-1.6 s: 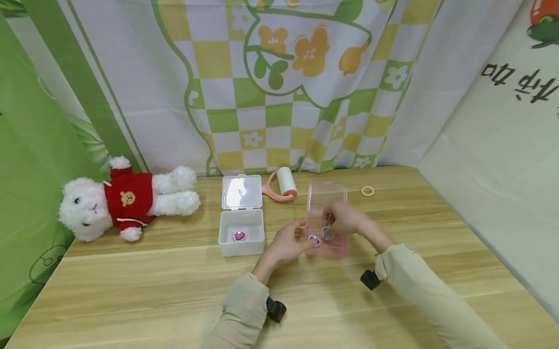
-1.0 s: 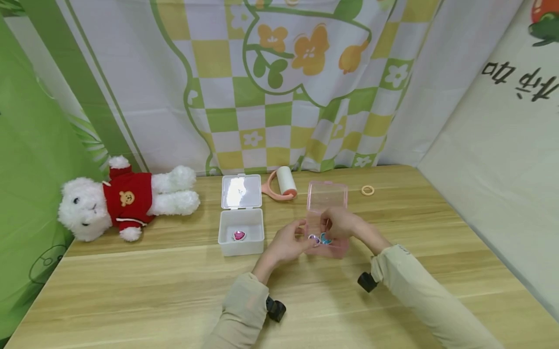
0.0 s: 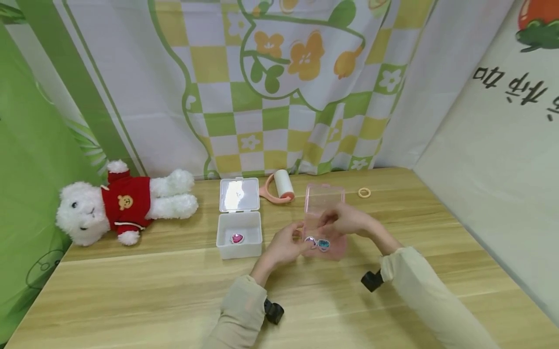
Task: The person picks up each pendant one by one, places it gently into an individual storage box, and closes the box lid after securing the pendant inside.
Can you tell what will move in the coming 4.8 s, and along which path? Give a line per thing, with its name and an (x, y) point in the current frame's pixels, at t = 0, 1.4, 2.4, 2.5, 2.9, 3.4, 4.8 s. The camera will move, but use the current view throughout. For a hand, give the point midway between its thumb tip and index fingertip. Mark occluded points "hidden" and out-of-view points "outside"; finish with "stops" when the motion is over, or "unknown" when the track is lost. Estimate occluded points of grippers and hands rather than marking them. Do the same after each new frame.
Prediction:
left hand: (312, 231) (222, 219) (228, 230) stops
right hand: (324, 230) (289, 225) (264, 194) (263, 192) (262, 187) (263, 182) (268, 218)

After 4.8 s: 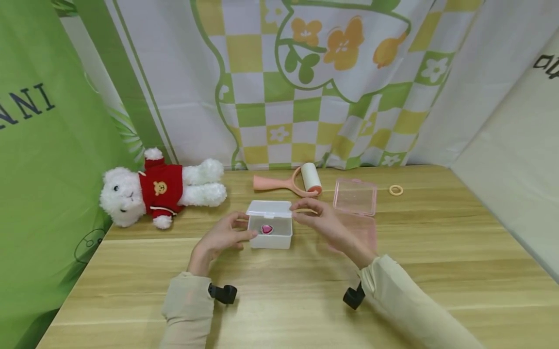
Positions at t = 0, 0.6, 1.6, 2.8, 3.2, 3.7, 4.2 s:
translucent pink box with hinged lid: (355, 222) (355, 222) (355, 222) (355, 222) (355, 222) (355, 222) (370, 222)
left hand: (258, 224) (254, 215) (258, 224) (253, 202) (313, 224) (336, 213) (337, 211)
right hand: (296, 211) (294, 222) (293, 227) (306, 226) (359, 225) (385, 215) (378, 209)

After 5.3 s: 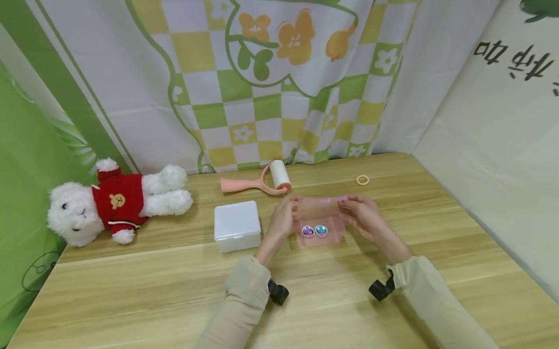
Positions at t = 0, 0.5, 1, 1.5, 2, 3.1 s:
left hand: (302, 198) (308, 207) (308, 218) (309, 221) (308, 221) (305, 217)
right hand: (344, 200) (347, 206) (347, 218) (345, 224) (343, 225) (337, 219)

